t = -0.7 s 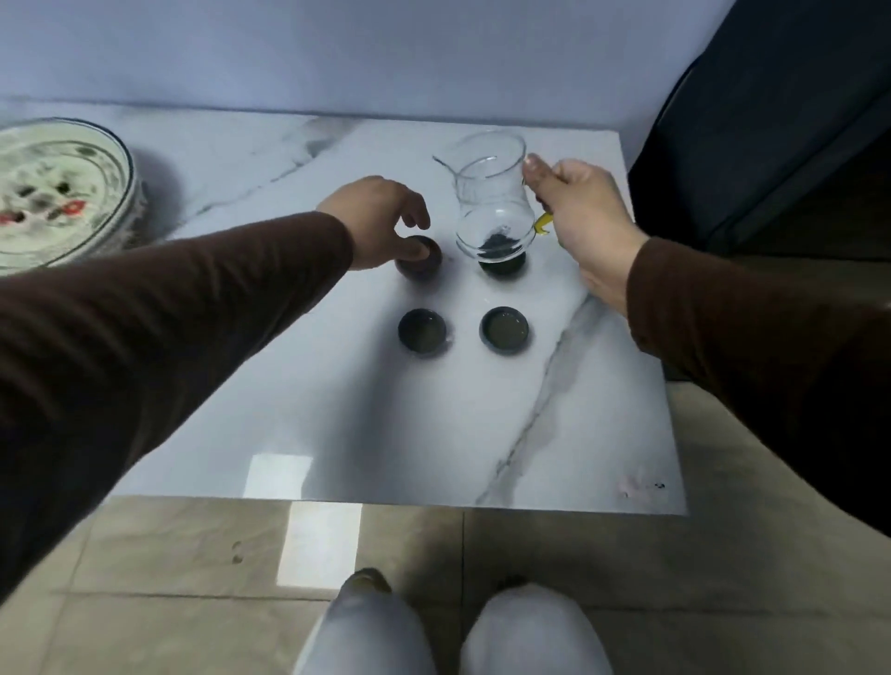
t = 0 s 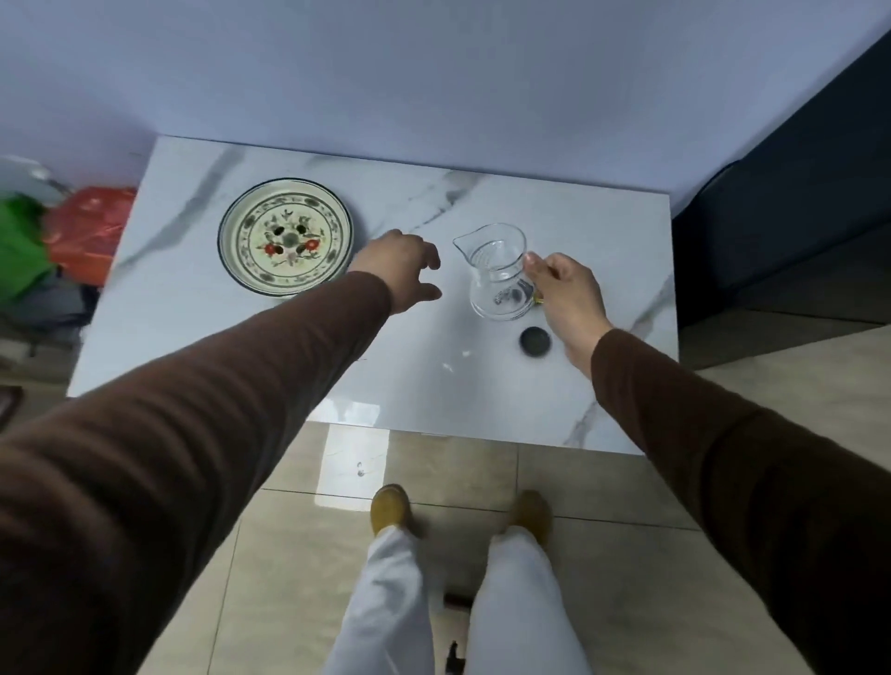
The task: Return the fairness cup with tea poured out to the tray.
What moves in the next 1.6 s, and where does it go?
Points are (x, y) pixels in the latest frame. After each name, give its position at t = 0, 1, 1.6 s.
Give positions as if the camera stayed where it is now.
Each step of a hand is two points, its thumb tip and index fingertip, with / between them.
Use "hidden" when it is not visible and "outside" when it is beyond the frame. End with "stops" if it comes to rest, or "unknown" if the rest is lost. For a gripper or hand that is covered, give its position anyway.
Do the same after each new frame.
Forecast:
clear glass fairness cup: (497, 271) (259, 213) (268, 216)
left hand: (439, 287)/(435, 261) (221, 236)/(232, 219) (238, 241)/(245, 230)
right hand: (528, 251)/(542, 284) (287, 207)/(286, 231) (290, 217)/(291, 236)

